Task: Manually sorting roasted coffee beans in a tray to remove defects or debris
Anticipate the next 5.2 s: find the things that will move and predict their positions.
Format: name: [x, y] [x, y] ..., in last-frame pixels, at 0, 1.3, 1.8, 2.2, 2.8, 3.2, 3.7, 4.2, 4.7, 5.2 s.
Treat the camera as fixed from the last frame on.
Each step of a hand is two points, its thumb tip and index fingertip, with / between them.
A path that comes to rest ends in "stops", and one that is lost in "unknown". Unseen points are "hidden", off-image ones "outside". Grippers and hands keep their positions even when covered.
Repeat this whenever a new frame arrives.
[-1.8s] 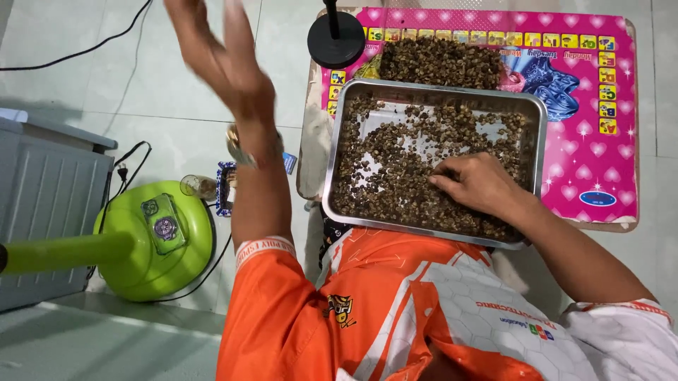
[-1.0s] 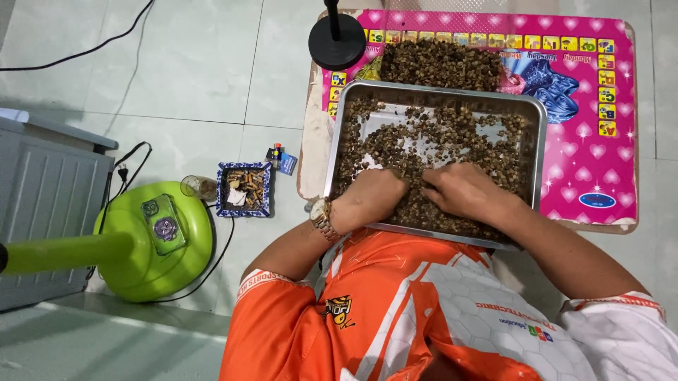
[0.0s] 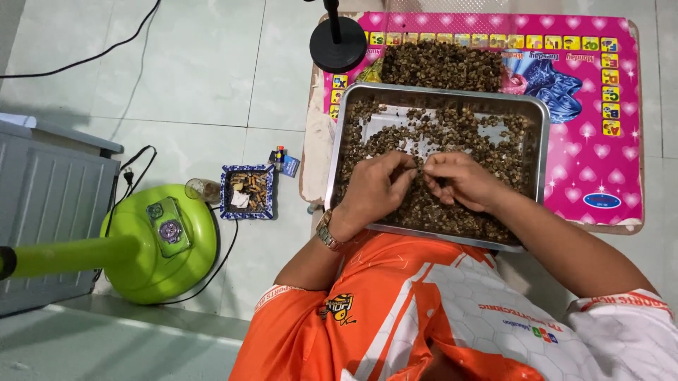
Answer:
left hand: [412, 173]/[412, 167] [398, 191]/[400, 172] [400, 209]/[406, 200] [391, 204]/[392, 199] [388, 205]/[391, 203] [395, 194]/[395, 193] [385, 206]/[390, 203] [387, 206]/[394, 198] [395, 209]/[401, 201] [401, 192]/[405, 186]
right hand: [432, 167]/[426, 176] [462, 81]/[456, 65] [431, 220]/[426, 199] [424, 215]/[429, 214] [419, 218]/[424, 211] [417, 205]/[420, 205] [417, 207]/[419, 206] [422, 198]/[417, 193] [431, 196]/[430, 186] [418, 213]/[420, 207]

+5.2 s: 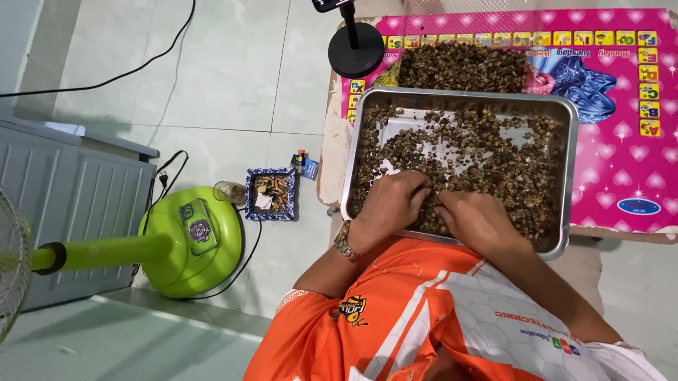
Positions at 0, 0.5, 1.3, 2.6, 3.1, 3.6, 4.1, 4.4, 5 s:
left hand: [424, 192]/[428, 185] [421, 188]/[424, 185] [416, 201]/[422, 196] [412, 195]/[416, 196] [417, 192]/[418, 188] [418, 204]/[420, 197] [417, 191]/[423, 188] [442, 190]/[449, 183] [423, 193]/[424, 186]
right hand: [443, 213]/[445, 207] [460, 185]/[456, 187] [445, 211]/[449, 200] [477, 118]/[467, 97] [442, 213]/[442, 191] [446, 197]/[446, 195] [458, 191]/[456, 180] [461, 171]/[447, 171] [517, 88]/[502, 78]

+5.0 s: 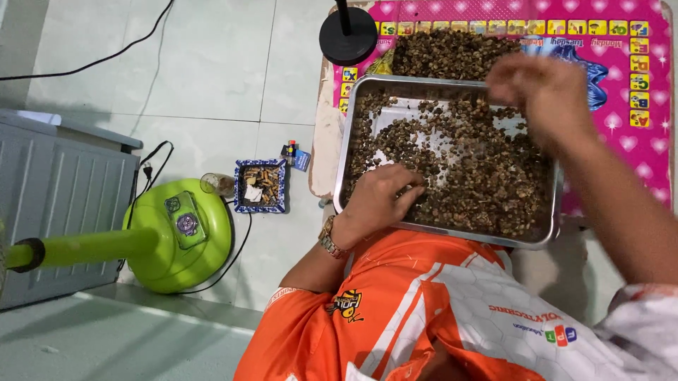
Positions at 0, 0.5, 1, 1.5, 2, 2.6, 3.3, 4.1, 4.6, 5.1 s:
left hand: [418, 188]/[420, 181] [416, 206]/[420, 190] [420, 207]/[424, 191] [422, 186]/[410, 185] [409, 207]/[407, 203] [410, 204]/[411, 200] [409, 188]/[413, 182] [417, 194]/[426, 190] [412, 202]/[418, 197] [414, 178]/[417, 174]
right hand: [514, 83]/[498, 73] [474, 115]/[464, 108] [446, 221]/[445, 197] [444, 213]/[448, 209] [445, 199]/[444, 198] [452, 202]/[452, 186] [443, 194]/[441, 190] [451, 187]/[441, 182] [450, 189]/[443, 183] [472, 174]/[464, 169]

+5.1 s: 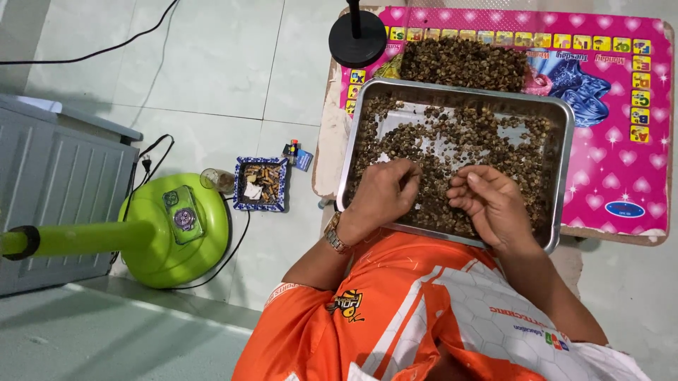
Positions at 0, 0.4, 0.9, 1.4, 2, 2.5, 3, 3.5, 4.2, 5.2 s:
small bunch of roasted coffee beans: [462, 190] [462, 193] [464, 193] hidden hidden hidden hidden [482, 192] hidden hidden
left hand: [415, 179]/[418, 175] [409, 188]/[416, 185] [409, 193]/[419, 190] [413, 205]/[417, 199] [411, 195]/[415, 189] [418, 198]/[427, 191] [423, 183]/[427, 174] [412, 183]/[416, 175] [411, 207]/[409, 200] [416, 196]/[413, 193]
right hand: [472, 177]/[463, 172] [469, 177]/[459, 175] [467, 177]/[458, 177] [439, 212]/[438, 197] [444, 200]/[443, 198] [459, 192]/[452, 187] [443, 200]/[447, 191] [482, 167]/[481, 179] [451, 217]/[451, 209] [441, 208]/[444, 201]

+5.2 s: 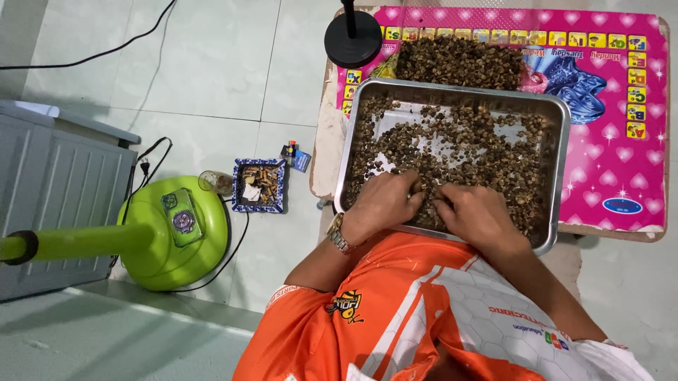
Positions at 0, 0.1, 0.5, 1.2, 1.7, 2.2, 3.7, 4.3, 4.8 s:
left hand: [415, 196]/[412, 193] [415, 197]/[411, 193] [415, 197]/[411, 194] [414, 211]/[412, 204] [415, 211]/[409, 204] [411, 205]/[411, 202] [410, 201]/[410, 200] [418, 191]/[416, 188] [421, 191]/[420, 188]
right hand: [440, 208]/[443, 201] [438, 210]/[440, 198] [439, 211]/[444, 208] [445, 191]/[443, 188] [481, 169]/[466, 175] [442, 197]/[440, 192] [439, 201]/[437, 195] [437, 209]/[438, 202] [451, 186]/[452, 188]

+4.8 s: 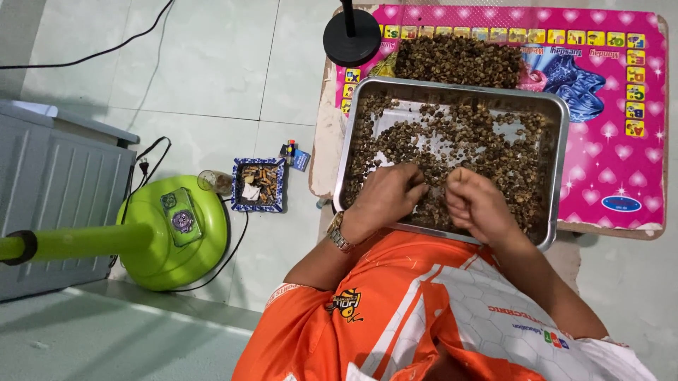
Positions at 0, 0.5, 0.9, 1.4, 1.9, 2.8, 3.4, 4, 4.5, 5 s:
left hand: [420, 190]/[419, 187] [468, 213]/[470, 195] [426, 183]/[423, 164] [404, 194]/[406, 175] [411, 193]/[415, 190] [409, 184]/[405, 180] [416, 183]/[416, 176] [413, 194]/[412, 182] [416, 188]/[417, 184] [439, 186]/[441, 180]
right hand: [451, 185]/[451, 187] [452, 169]/[439, 179] [501, 44]/[491, 66] [457, 127]/[458, 95] [439, 211]/[443, 203] [445, 194]/[445, 190] [461, 177]/[458, 172] [451, 176]/[452, 171] [452, 185]/[451, 183] [452, 173]/[444, 177]

